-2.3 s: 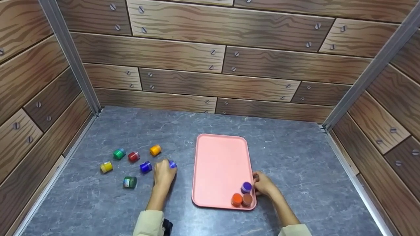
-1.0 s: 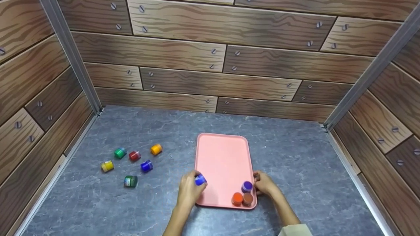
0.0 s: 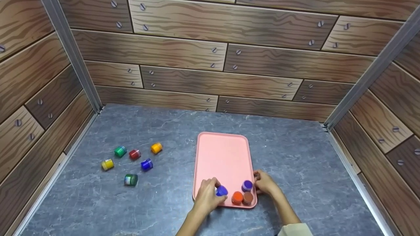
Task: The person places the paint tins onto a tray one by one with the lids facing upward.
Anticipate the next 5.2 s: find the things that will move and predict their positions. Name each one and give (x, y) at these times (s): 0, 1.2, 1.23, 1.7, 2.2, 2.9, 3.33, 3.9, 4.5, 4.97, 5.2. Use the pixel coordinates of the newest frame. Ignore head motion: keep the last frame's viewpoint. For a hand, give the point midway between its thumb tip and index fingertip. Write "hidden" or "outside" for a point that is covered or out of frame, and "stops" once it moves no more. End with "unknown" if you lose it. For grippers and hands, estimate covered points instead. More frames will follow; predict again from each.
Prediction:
dark blue paint tin: (146, 165) (146, 165) (146, 165) (146, 165) (146, 165) (146, 165) (147, 164) (149, 163) (152, 163) (163, 167) (168, 169)
left hand: (229, 193) (233, 198) (233, 198) (233, 198) (233, 194) (183, 160) (162, 161) (157, 166) (161, 167) (172, 169) (178, 171)

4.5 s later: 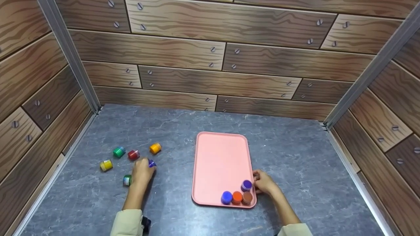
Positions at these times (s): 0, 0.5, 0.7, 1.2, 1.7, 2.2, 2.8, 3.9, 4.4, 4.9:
dark blue paint tin: (151, 164) (162, 168) (167, 170) (179, 174) (189, 179) (199, 183) (211, 190) (216, 193) stops
left hand: (160, 167) (171, 170) (177, 171) (188, 176) (199, 180) (209, 185) (219, 191) (222, 196) (223, 196) (211, 182)

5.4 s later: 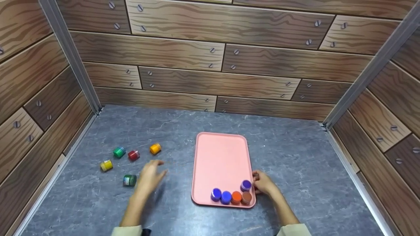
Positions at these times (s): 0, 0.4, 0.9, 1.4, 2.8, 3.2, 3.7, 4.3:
dark green paint tin: (130, 180) (130, 180) (130, 180) (132, 180) (144, 179) (151, 179) (158, 181) (167, 182)
left hand: (173, 169) (157, 173) (145, 182) (142, 180) (154, 180) (162, 181) (169, 183) (178, 184)

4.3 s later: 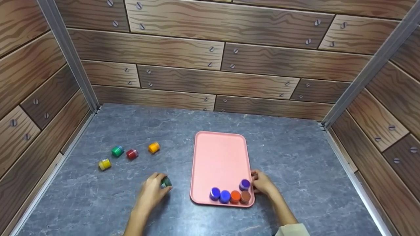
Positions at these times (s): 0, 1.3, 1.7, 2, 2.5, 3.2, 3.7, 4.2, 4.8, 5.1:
dark green paint tin: (165, 182) (198, 186) (202, 187) (202, 188) (204, 190) stops
left hand: (177, 183) (209, 187) (210, 189) (209, 190) (211, 191) (212, 194) (212, 192) (190, 164) (166, 149) (165, 150)

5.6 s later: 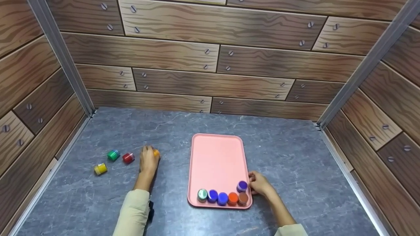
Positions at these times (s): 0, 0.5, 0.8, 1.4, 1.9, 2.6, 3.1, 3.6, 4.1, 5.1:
yellow-orange paint tin: (156, 153) (159, 155) (163, 155) (174, 157) (183, 160) (195, 168) (199, 176) (196, 179) (195, 182) (195, 183)
left hand: (164, 155) (166, 156) (171, 159) (183, 158) (193, 162) (204, 168) (206, 178) (204, 182) (203, 183) (188, 167)

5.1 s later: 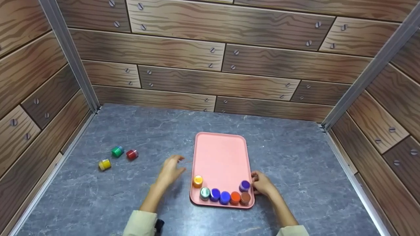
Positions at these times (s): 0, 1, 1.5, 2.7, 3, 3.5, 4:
dark red paint tin: (132, 155) (134, 153) (135, 154) (149, 152) (158, 150) (178, 152) (195, 157)
left hand: (191, 166) (143, 153) (144, 155) (158, 155) (167, 153) (186, 155) (203, 159)

